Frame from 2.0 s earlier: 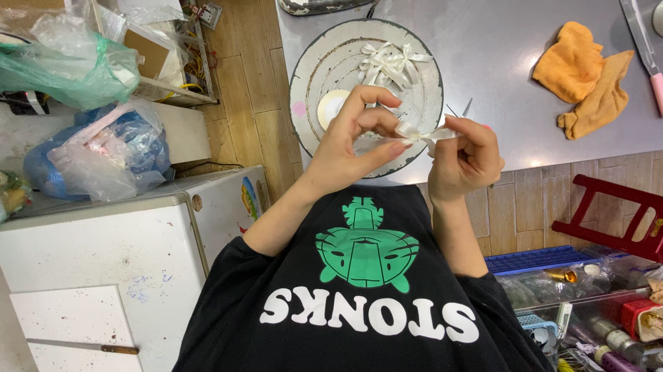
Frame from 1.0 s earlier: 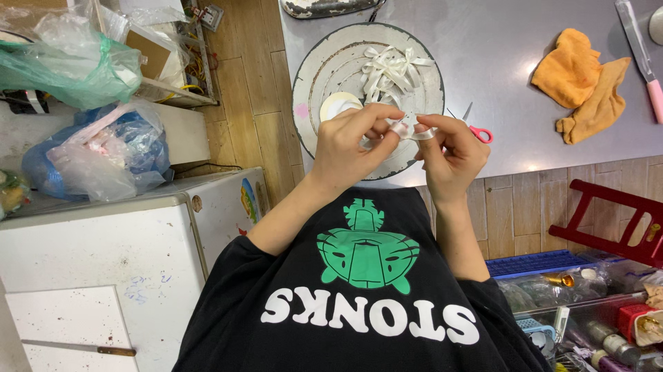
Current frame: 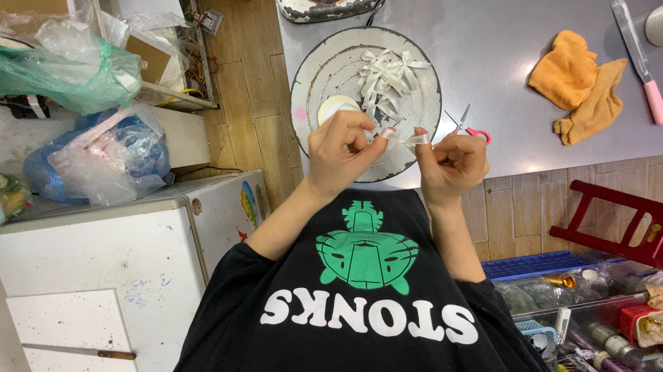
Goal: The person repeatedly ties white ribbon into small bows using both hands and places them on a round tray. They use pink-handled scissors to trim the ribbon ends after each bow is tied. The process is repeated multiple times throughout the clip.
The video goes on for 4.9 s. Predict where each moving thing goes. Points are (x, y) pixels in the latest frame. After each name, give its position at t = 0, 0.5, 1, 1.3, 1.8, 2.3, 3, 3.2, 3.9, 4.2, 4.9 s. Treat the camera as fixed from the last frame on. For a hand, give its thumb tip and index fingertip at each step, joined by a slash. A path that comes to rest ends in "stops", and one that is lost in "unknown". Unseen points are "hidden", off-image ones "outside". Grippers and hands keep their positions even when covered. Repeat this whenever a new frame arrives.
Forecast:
white ribbon bow: (404, 138) (396, 139) (401, 138) (397, 149) (404, 120) (414, 131) (416, 121) (415, 117) (413, 119) (415, 115) (390, 115)
left hand: (387, 132)/(371, 125) (378, 130)/(366, 134) (380, 131)/(360, 105) (389, 140)/(375, 106) (393, 135)/(393, 124) (370, 106)/(374, 108) (411, 159)/(400, 123) (417, 156)/(401, 130) (422, 158)/(415, 124) (425, 156)/(410, 131) (391, 128)/(394, 116)
right hand: (420, 129)/(446, 144) (410, 132)/(433, 152) (419, 155)/(433, 132) (404, 162)/(405, 146) (402, 133)/(407, 132) (414, 138)/(418, 135) (430, 119)/(432, 123) (430, 117)/(430, 120) (427, 116)/(428, 126) (432, 112)/(431, 121) (437, 135)/(468, 113)

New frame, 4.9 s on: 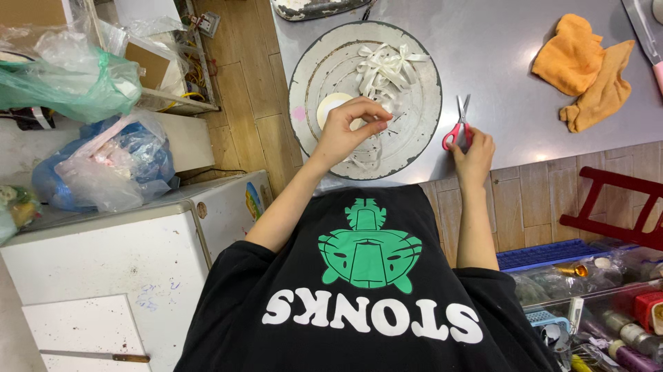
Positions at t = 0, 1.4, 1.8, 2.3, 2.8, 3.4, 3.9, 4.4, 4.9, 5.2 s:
pink-handled scissors: (461, 125) (397, 152) (437, 153) (465, 122) (462, 130) stops
white ribbon strip: (368, 163) (368, 163) (368, 163) (368, 163) (368, 163) (368, 163) (368, 163) (368, 163) (374, 149) (378, 142)
left hand: (391, 123)/(394, 111) (386, 144)/(397, 100) (392, 138)/(403, 96) (355, 101)/(342, 87) (289, 225)/(281, 207) (286, 260)/(280, 242) (309, 269)/(303, 250) outside (372, 157)/(377, 141) (381, 144)/(382, 123)
right hand: (440, 128)/(471, 104) (400, 179)/(392, 154) (419, 168)/(423, 134) (449, 123)/(475, 102) (438, 109)/(449, 87) (445, 119)/(446, 104) (428, 109)/(432, 103) (376, 119)/(379, 106) (360, 131)/(358, 105) (369, 141)/(377, 134)

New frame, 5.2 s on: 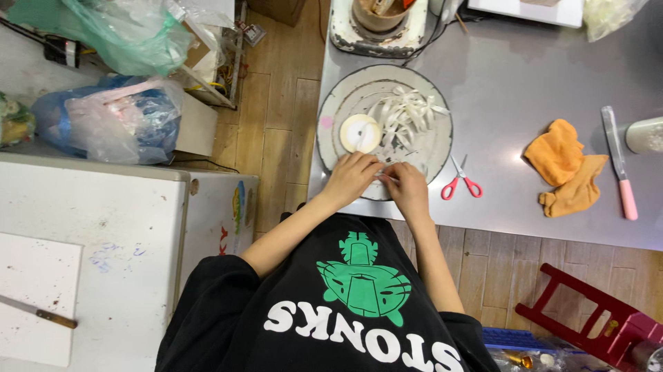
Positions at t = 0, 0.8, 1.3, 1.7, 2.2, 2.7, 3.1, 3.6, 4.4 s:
white ribbon strip: (381, 174) (433, 133) (435, 166) (486, 142) (478, 167) (462, 139) (454, 152) (445, 163) (449, 166)
left hand: (384, 176)/(391, 157) (408, 157)/(405, 144) (402, 150)/(398, 137) (422, 152)/(430, 149) (431, 179)/(436, 179) (440, 157)/(446, 142) (443, 164)/(452, 146) (437, 170)/(453, 153) (437, 160)/(438, 143)
right hand: (373, 171)/(383, 167) (546, 137)/(512, 92) (466, 177)/(464, 185) (549, 143)/(529, 156) (527, 158)/(518, 156) (468, 155)/(466, 141) (456, 152)/(448, 152) (451, 168)/(437, 162) (445, 179)/(447, 167)

